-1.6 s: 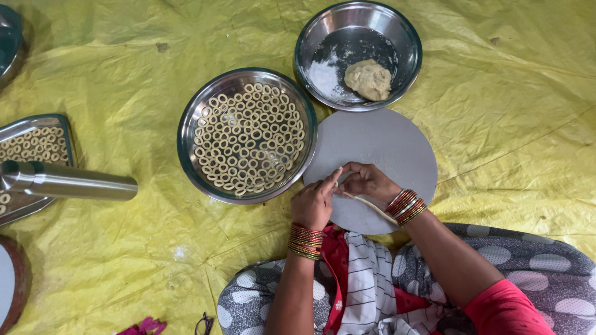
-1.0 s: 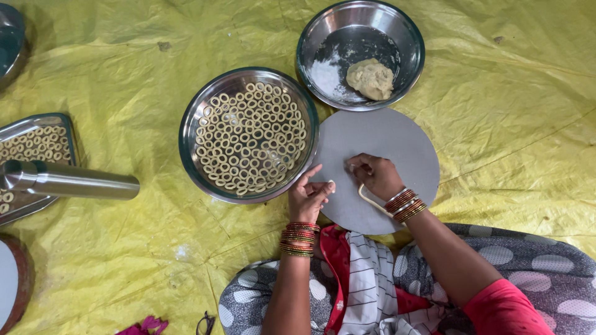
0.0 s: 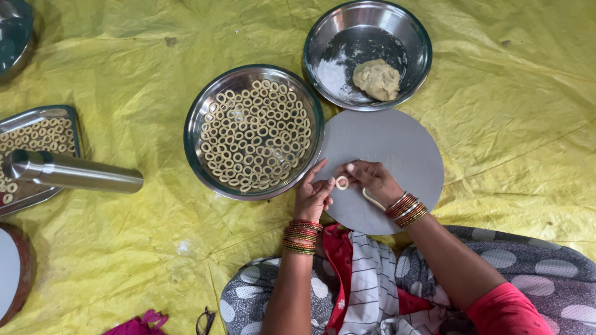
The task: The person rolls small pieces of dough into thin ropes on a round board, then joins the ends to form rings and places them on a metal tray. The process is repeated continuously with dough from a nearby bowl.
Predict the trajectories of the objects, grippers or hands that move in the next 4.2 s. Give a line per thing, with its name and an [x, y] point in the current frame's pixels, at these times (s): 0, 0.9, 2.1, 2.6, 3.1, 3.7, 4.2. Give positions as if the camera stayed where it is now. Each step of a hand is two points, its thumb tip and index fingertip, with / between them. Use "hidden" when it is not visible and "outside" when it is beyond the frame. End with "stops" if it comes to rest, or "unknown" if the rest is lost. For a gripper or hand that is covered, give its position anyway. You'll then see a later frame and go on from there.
thin dough rope: [369, 198] [369, 198] [369, 198] [369, 198] [371, 195] [369, 189] [365, 174]
small dough ring: [342, 182] [307, 106] [284, 71] hidden hidden hidden hidden
left hand: [335, 178]/[326, 160] [314, 160]/[302, 147] [298, 159]/[288, 147] [313, 168]/[311, 158] [343, 178]/[339, 162] [342, 180]/[345, 176] [329, 172]/[331, 168]
right hand: [350, 168]/[339, 172] [314, 105]/[307, 105] [282, 71]/[273, 66] [379, 170]/[383, 159] [362, 177]/[358, 169] [355, 181]/[350, 169] [367, 174]/[360, 170]

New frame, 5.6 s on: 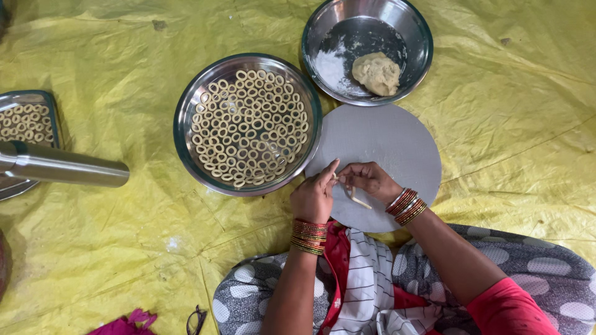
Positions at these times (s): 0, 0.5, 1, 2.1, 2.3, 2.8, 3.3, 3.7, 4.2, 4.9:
thin dough rope: [352, 194] [362, 180] [363, 178] [362, 183] [362, 183] [362, 183] [362, 183] [362, 183] [364, 181] [365, 179]
small dough ring: hidden [327, 171] [333, 172] [334, 173] [334, 156] [259, 58] [251, 64] hidden hidden hidden
left hand: [329, 179]/[336, 158] [328, 171]/[317, 154] [333, 171]/[320, 152] [329, 172]/[315, 153] [319, 165]/[302, 151] [302, 146]/[281, 139] [288, 142]/[277, 136] [292, 151]/[271, 140] [309, 163]/[305, 152] [348, 185]/[349, 171]
right hand: [345, 180]/[336, 179] [361, 161]/[355, 154] [362, 160]/[359, 145] [347, 172]/[339, 168] [348, 154]/[339, 151] [268, 60]/[265, 59] [254, 59]/[251, 58] [287, 86]/[281, 76] [366, 181]/[381, 171] [370, 173]/[365, 169]

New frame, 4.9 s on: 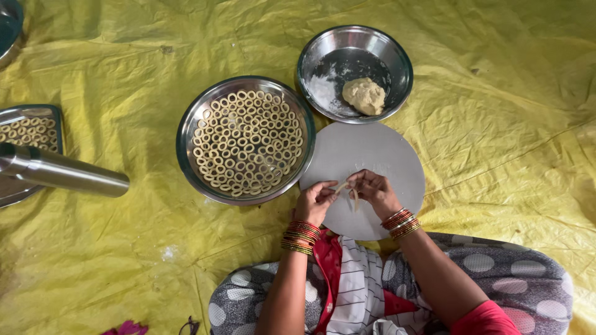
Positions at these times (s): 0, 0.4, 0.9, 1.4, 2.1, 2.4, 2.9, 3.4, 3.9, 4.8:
thin dough rope: [352, 188] [348, 179] [340, 191] [341, 188] [338, 181] [338, 188] [340, 192] [338, 191] [364, 183] hidden
left hand: [337, 196]/[337, 184] [335, 196]/[335, 187] [329, 186]/[330, 176] [333, 192]/[334, 179] [333, 189]/[328, 174] [327, 181]/[328, 175] [333, 189]/[342, 173] [328, 189]/[334, 168] [336, 189]/[327, 173] [328, 185]/[326, 171]
right hand: [356, 184]/[351, 181] [356, 176]/[352, 174] [349, 195]/[339, 193] [351, 188]/[344, 190] [349, 185]/[343, 184] [348, 189]/[340, 188] [344, 190]/[340, 193] [348, 189]/[340, 191] [357, 182]/[354, 175] [346, 188]/[338, 187]

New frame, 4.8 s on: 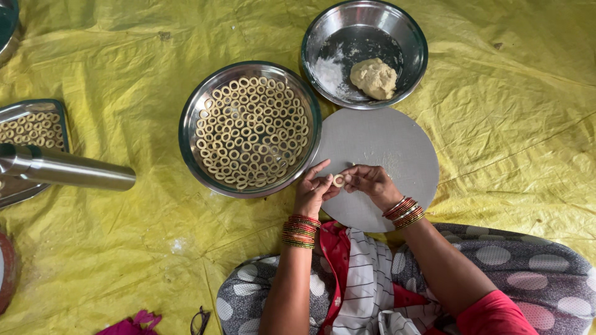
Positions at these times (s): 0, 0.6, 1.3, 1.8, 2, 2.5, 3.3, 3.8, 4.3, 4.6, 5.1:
small dough ring: [339, 181] [338, 177] [342, 172] [293, 91] [275, 60] [261, 58] hidden hidden hidden hidden hidden
left hand: [331, 175]/[330, 160] [338, 181]/[329, 162] [312, 164]/[311, 155] [297, 156]/[284, 148] [297, 154]/[285, 146] [294, 146]/[284, 140] [292, 163]/[283, 154] [293, 163]/[284, 153] [295, 160]/[287, 152] stops
right hand: [351, 178]/[342, 177] [352, 176]/[345, 175] [355, 174]/[350, 170] [298, 92]/[294, 93] [277, 52]/[273, 56] [263, 53]/[264, 44] [358, 196]/[368, 155] [334, 190]/[362, 154] [335, 180]/[365, 150] [326, 188]/[353, 155] [324, 183]/[349, 150]

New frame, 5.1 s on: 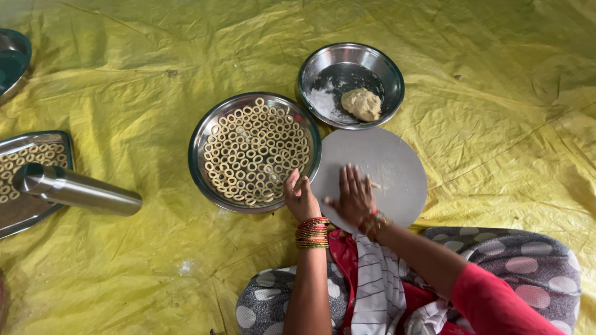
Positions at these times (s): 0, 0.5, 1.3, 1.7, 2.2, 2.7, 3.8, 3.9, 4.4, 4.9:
thin dough rope: [367, 183] [364, 189] [361, 170] [360, 182] [362, 181] [366, 182] [381, 171] [381, 171] [381, 179] [384, 175]
right hand: [325, 200]/[345, 168] [326, 211]/[345, 178] [346, 184]/[372, 157] [346, 206]/[368, 179] [348, 203]/[373, 179] [355, 201]/[382, 179] [410, 155]/[425, 151] [417, 146]/[425, 143] [333, 174]/[360, 152] [352, 166]/[380, 148]

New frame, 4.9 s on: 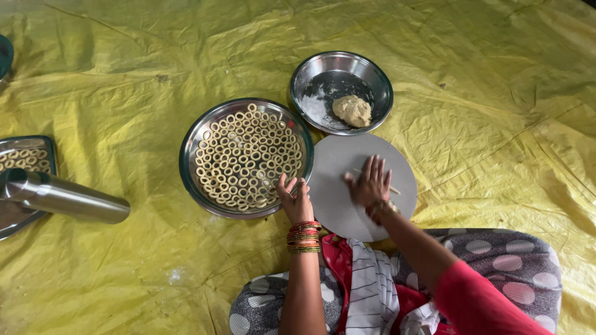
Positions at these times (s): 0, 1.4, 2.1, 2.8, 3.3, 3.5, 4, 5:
thin dough rope: [376, 181] [379, 185] [366, 200] [360, 206] [354, 201] [348, 201] [353, 201] [360, 195]
left hand: [302, 179]/[283, 175] [300, 181]/[283, 175] [332, 195]/[328, 185] [355, 215]/[354, 203] [347, 200]/[346, 191] [343, 195]/[343, 189] [353, 202]/[354, 183] [342, 201]/[339, 181]
right hand: [345, 173]/[372, 156] [364, 187]/[393, 171] [365, 204]/[370, 200] [372, 196]/[362, 196] [364, 206]/[355, 194] [357, 208]/[350, 205] [359, 204]/[353, 206] [364, 196]/[356, 192]

